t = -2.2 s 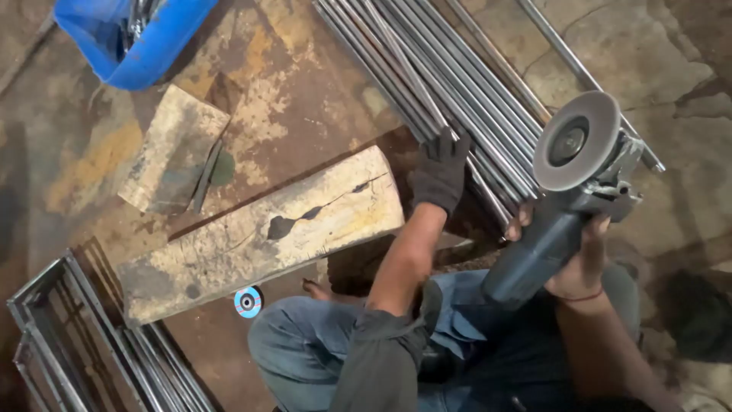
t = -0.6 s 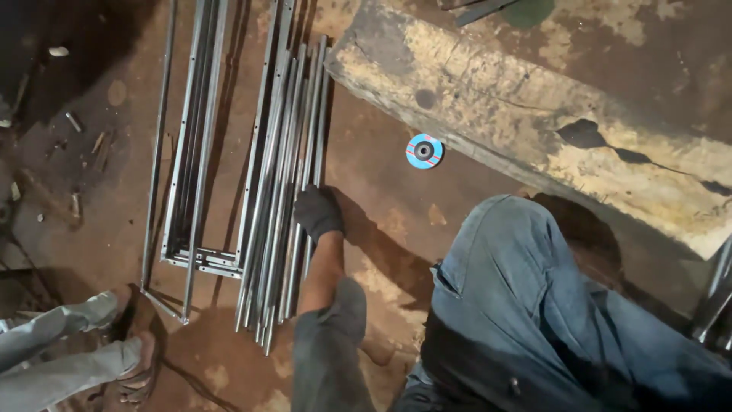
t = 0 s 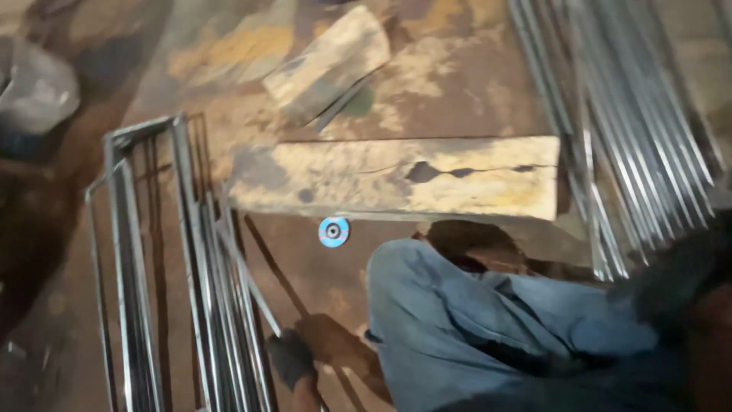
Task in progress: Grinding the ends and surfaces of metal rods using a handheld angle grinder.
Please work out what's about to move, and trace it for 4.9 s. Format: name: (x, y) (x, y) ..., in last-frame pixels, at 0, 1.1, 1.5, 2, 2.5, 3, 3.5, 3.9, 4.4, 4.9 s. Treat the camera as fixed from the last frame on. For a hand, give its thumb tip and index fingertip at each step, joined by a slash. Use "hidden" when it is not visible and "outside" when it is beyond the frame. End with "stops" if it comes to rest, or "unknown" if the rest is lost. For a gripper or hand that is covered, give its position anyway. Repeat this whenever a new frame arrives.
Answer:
handheld angle grinder: (681, 269) outside outside (697, 210) (663, 228) (656, 230) (707, 259) (660, 258) (650, 261) (650, 263)
steel rod: (272, 323) (421, 185) (410, 187) (411, 187) (415, 191) (421, 176) (415, 175) stops
left hand: (291, 338)/(283, 340) (407, 189)/(420, 171) (453, 190)/(430, 162) (526, 189)/(504, 153) (532, 193)/(508, 155) (535, 159)/(515, 126) (532, 161)/(512, 129) (535, 169)/(513, 126) stops
right hand: outside/(729, 228) outside outside (671, 233)/outside (654, 260)/(711, 243) (654, 264)/(702, 241) (720, 234)/(685, 239) (674, 221)/(632, 245) (662, 225)/(626, 250) (662, 229)/(628, 251)

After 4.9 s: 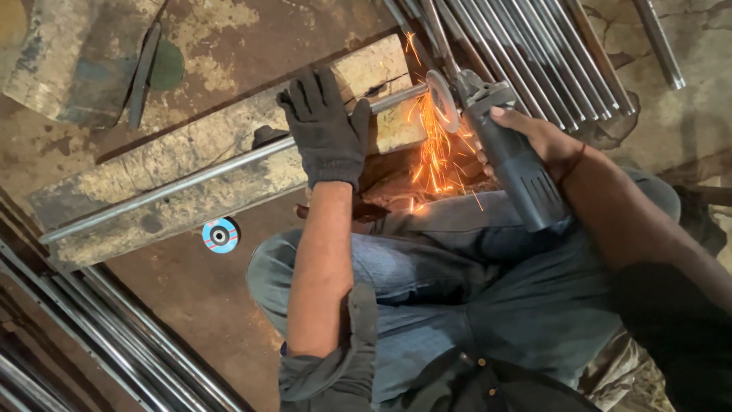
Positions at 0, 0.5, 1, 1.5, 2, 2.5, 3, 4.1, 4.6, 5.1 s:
handheld angle grinder: (501, 147) (499, 145) (500, 145) (496, 75) (488, 87) (477, 91) (464, 89) (488, 79) (478, 93) (471, 99)
steel rod: (237, 162) (238, 163) (238, 164) (242, 169) (247, 165) (241, 145) (243, 134) (257, 161) (256, 159) (249, 152)
left hand: (365, 102)/(320, 67) (365, 102)/(321, 67) (365, 102)/(320, 68) (374, 121)/(329, 85) (377, 125)/(329, 86) (361, 87)/(315, 51) (348, 56)/(331, 65) (389, 147)/(347, 92) (391, 144)/(349, 88) (366, 104)/(328, 59)
right hand: (498, 112)/(483, 139) (496, 112)/(486, 142) (494, 112)/(484, 143) (495, 114)/(531, 77) (490, 125)/(529, 81) (479, 128)/(513, 86) (473, 123)/(497, 77) (492, 116)/(531, 77) (485, 128)/(519, 83) (478, 131)/(506, 86)

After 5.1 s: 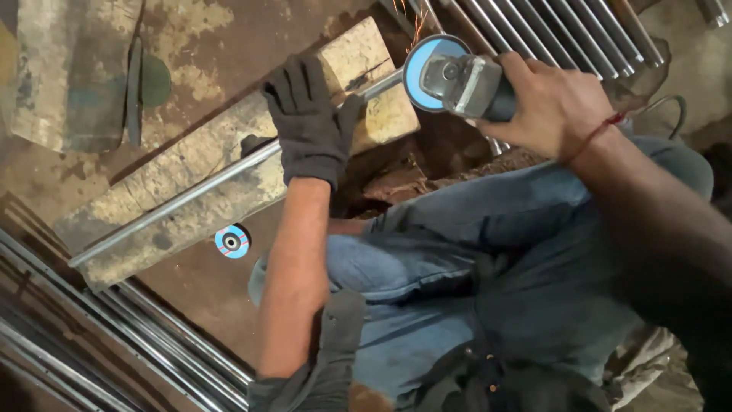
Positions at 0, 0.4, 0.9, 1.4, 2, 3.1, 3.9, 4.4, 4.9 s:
handheld angle grinder: (469, 86) (466, 89) (466, 98) (510, 75) (489, 121) (488, 117) (494, 126) (555, 90) (559, 77)
steel rod: (240, 167) (243, 161) (247, 158) (246, 154) (232, 161) (226, 163) (231, 166) (237, 164) (238, 162)
left hand: (357, 100)/(309, 58) (345, 73)/(302, 39) (334, 54)/(325, 76) (321, 49)/(313, 60) (327, 72)/(302, 52) (328, 72)/(302, 54) (330, 73)/(306, 55) (347, 89)/(304, 51) (326, 111)/(309, 74)
right hand: (478, 122)/(508, 67) (478, 127)/(505, 69) (480, 136)/(506, 72) (496, 115)/(528, 67) (484, 83)/(467, 117) (475, 84)/(469, 112) (490, 91)/(475, 119) (585, 87)/(529, 86) (565, 71)/(533, 63)

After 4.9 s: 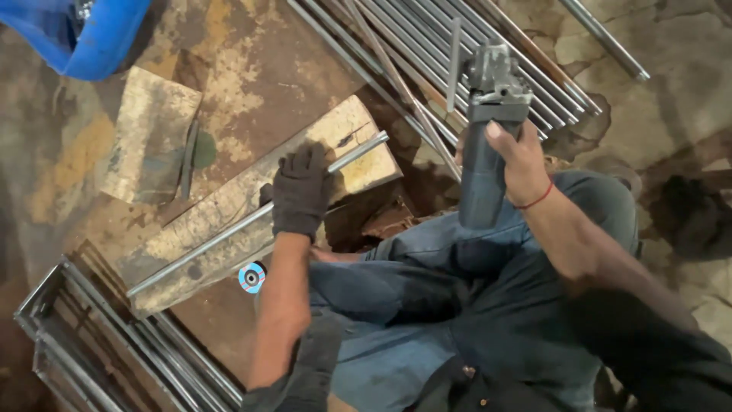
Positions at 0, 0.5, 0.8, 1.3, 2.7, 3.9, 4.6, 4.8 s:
handheld angle grinder: (492, 132) (503, 116) (506, 111) (502, 136) (443, 125) (425, 136) (435, 135) (442, 123)
steel rod: (260, 214) (247, 178) (17, 257) (252, 221) (244, 225) (244, 187) (248, 201) (253, 211)
left hand: (330, 172)/(315, 145) (258, 173)/(246, 163) outside (181, 233)/(180, 232) (331, 171)/(316, 155) (325, 103)/(300, 91) (328, 122)/(300, 109) (342, 145)/(307, 127)
right hand: (490, 126)/(474, 123) (513, 112)/(497, 109) (517, 106)/(499, 115) (497, 135)/(496, 121) (438, 154)/(470, 112) (436, 167)/(458, 120) (442, 168)/(467, 129) (443, 156)/(476, 122)

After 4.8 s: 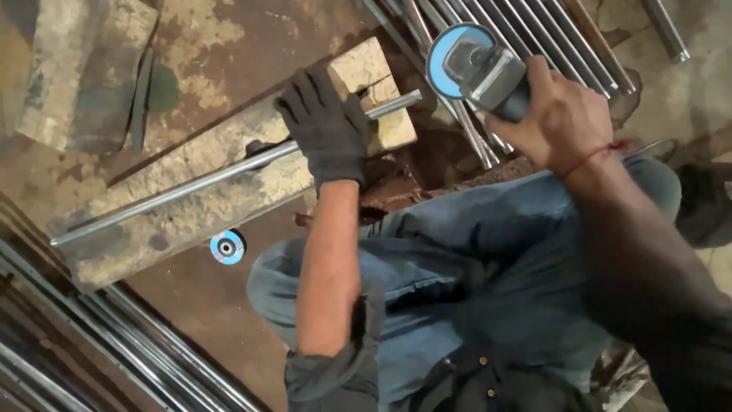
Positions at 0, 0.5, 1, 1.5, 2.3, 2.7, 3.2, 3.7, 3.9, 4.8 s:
handheld angle grinder: (487, 78) (471, 98) (461, 109) (449, 113) (449, 124) (495, 93) (496, 144) (486, 149) (486, 150) (522, 131)
steel rod: (239, 168) (231, 178) (225, 175) (221, 166) (231, 158) (232, 159) (235, 170) (231, 168) stops
left hand: (354, 94)/(313, 66) (368, 122)/(328, 92) (346, 96)/(309, 62) (338, 63)/(323, 71) (326, 36)/(319, 70) (324, 40)/(317, 68) (333, 78)/(313, 72) (334, 85)/(302, 64) (333, 84)/(301, 64) (344, 77)/(299, 56)
right hand: (484, 119)/(528, 81) (469, 137)/(513, 94) (465, 148)/(504, 106) (461, 146)/(490, 99) (461, 157)/(484, 101) (482, 133)/(513, 89) (496, 100)/(477, 136) (477, 109)/(465, 145) (478, 110)/(465, 146) (543, 119)/(493, 124)

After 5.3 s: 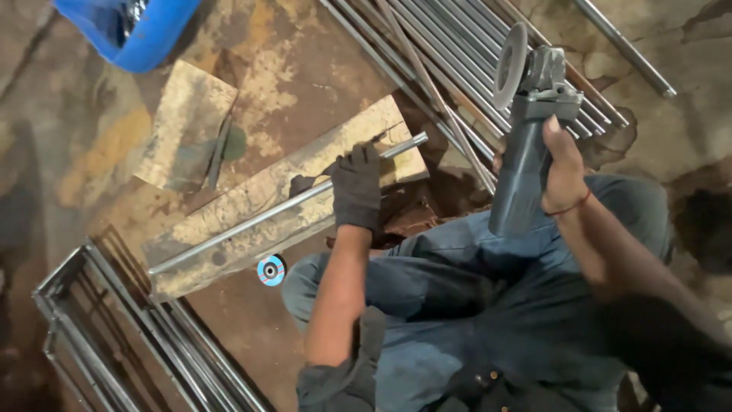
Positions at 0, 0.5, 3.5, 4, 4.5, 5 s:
handheld angle grinder: (530, 135) (546, 130) hidden hidden (574, 148) (583, 138)
steel rod: (292, 203) (299, 173) hidden hidden (518, 45) (518, 45)
steel rod: hidden hidden (275, 355) (283, 372) (215, 301) (295, 205)
left hand: (369, 164)/(369, 142) (385, 157)/(386, 161) (278, 349)/(282, 350) (286, 370)/(287, 373) (249, 328)/(233, 322) (302, 213)/(289, 216)
right hand: (555, 121)/(512, 130) (584, 119)/(523, 128) unknown

